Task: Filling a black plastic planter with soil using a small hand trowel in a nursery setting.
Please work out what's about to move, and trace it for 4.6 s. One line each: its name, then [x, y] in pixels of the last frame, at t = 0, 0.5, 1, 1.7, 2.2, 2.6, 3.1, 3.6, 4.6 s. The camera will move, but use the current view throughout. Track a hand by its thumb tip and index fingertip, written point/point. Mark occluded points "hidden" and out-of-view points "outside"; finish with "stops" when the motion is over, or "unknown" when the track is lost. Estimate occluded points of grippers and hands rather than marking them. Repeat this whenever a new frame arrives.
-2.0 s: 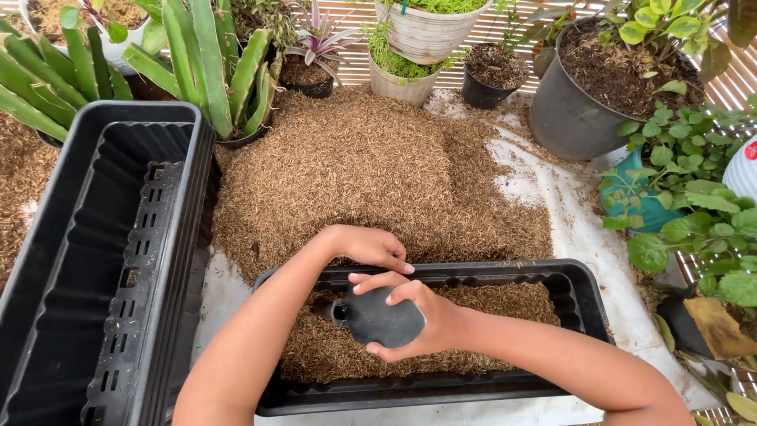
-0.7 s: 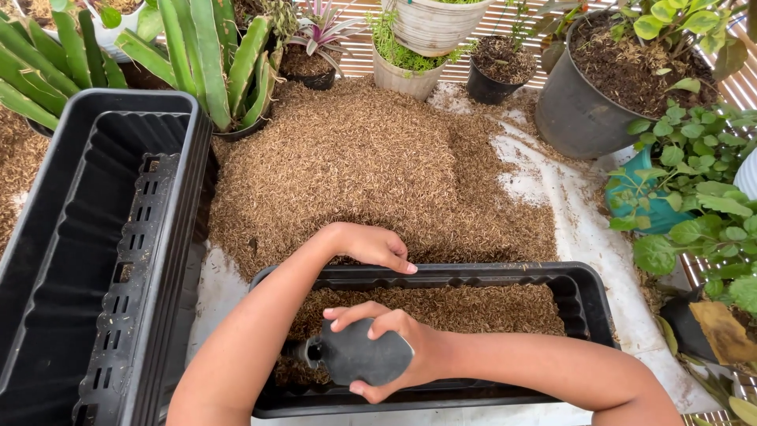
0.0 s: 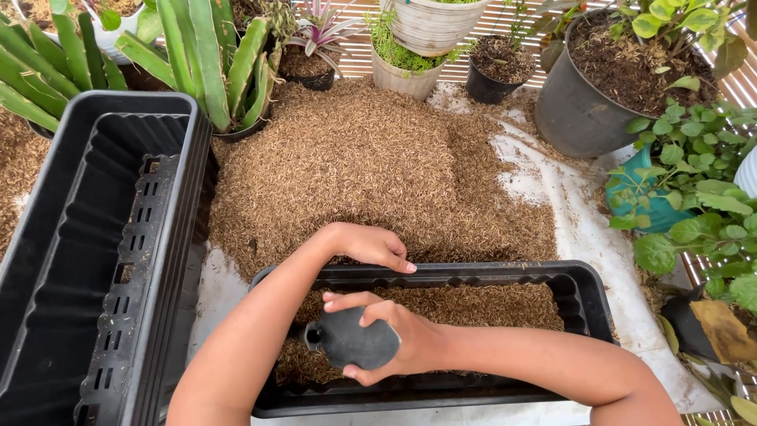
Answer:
black hand trowel: [338, 337] [341, 312] [332, 349] [339, 353] [342, 359] [342, 349] [338, 354] [345, 330] [355, 311]
right hand: [350, 374]/[359, 323] [351, 347]/[365, 305] [350, 388]/[358, 339] [358, 388]/[359, 325] [355, 394]/[350, 334] [356, 381]/[357, 319] [356, 393]/[359, 336] [355, 371]/[364, 325] [359, 348]/[366, 291]

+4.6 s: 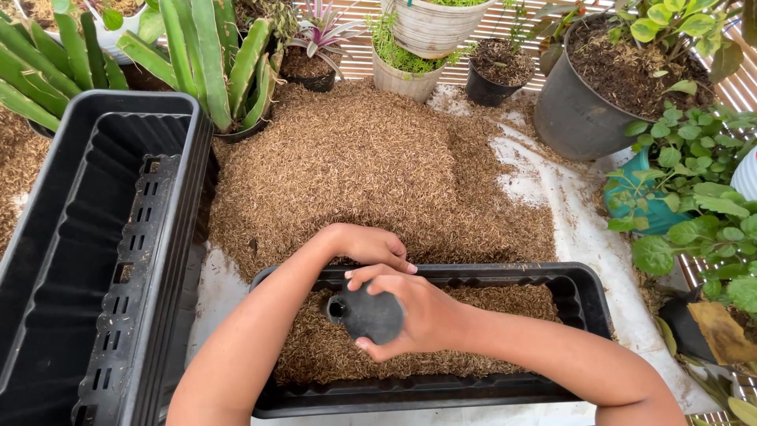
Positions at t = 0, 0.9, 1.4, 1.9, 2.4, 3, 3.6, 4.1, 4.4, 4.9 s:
black hand trowel: [357, 310] [372, 311] [355, 316] [360, 356] [372, 363] [370, 343] [387, 305] [391, 316] [385, 332] [379, 349]
left hand: [416, 271]/[387, 276] [414, 269]/[387, 276] [416, 270]/[388, 277] [414, 270]/[394, 277] [414, 272]/[390, 277] [415, 271]/[389, 277] [397, 265]/[394, 275] [401, 266]/[391, 275] [415, 271]/[390, 279] [415, 272]/[391, 278]
right hand: [361, 347]/[368, 290] [377, 345]/[383, 288] [368, 353]/[371, 298] [374, 395]/[369, 334] [386, 401]/[380, 333] [375, 383]/[376, 321] [386, 344]/[390, 289] [387, 348]/[386, 289] [389, 362]/[381, 295] [388, 385]/[378, 310]

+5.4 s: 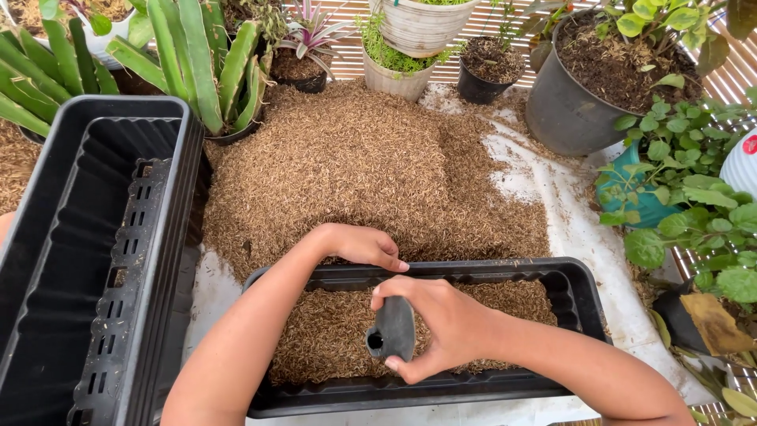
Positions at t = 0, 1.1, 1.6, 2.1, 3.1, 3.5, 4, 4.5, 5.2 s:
black hand trowel: [388, 334] [428, 343] [444, 329] [474, 256] [494, 176] [497, 205] [522, 202] [405, 315] [364, 315]
right hand: [393, 361]/[378, 300] [435, 383]/[369, 322] [467, 345]/[450, 302] [513, 255]/[508, 232] [496, 198]/[497, 184] [503, 208]/[499, 197] [546, 217]/[532, 199] [431, 324]/[407, 305] [388, 329]/[379, 302]

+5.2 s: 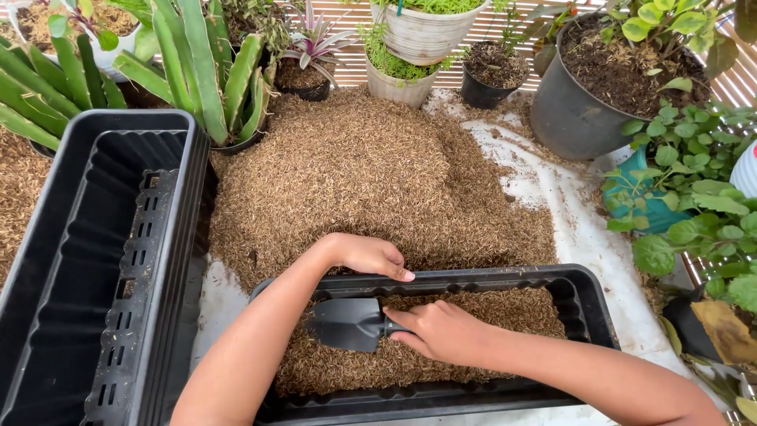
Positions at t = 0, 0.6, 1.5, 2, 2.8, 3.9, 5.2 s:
black hand trowel: [369, 324] [366, 329] [399, 319] [425, 340] [532, 178] [522, 210] [449, 323]
right hand: [393, 338]/[384, 311] [389, 341]/[382, 315] [429, 334]/[414, 302] [456, 347]/[439, 322] [537, 200]/[546, 191] [546, 222]/[536, 213] [482, 335]/[471, 328]

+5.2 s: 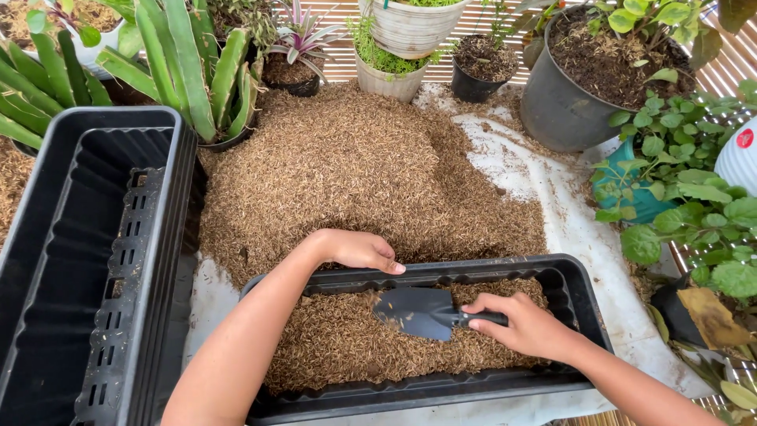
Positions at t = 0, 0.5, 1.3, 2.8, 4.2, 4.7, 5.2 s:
black hand trowel: [440, 315] [455, 346] [508, 303] [514, 226] [566, 309] [609, 252] [527, 187]
right hand: [472, 326]/[462, 320] [491, 356]/[479, 343] [544, 318]/[528, 307] [530, 232]/[528, 220] [605, 336]/[590, 313] [646, 292]/[649, 266] [534, 211]/[539, 199]

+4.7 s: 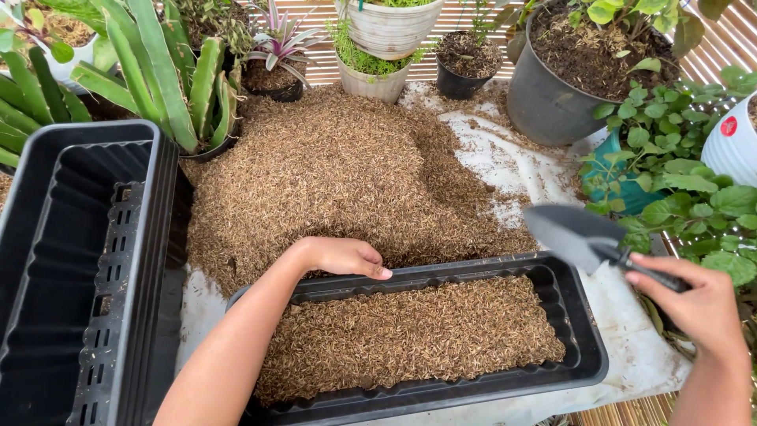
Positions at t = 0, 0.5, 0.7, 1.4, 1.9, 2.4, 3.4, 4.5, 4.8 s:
black hand trowel: [597, 246] [516, 183] [475, 191] [524, 214] [590, 312] [485, 325] [557, 300] [593, 293] [593, 298]
right hand: [635, 285]/[638, 259] [523, 207]/[528, 195] [488, 212]/[487, 201] [551, 227]/[541, 216] [640, 338]/[624, 310] [529, 345]/[520, 327] [543, 320]/[576, 256] [583, 305]/[658, 283] [589, 315]/[661, 286]

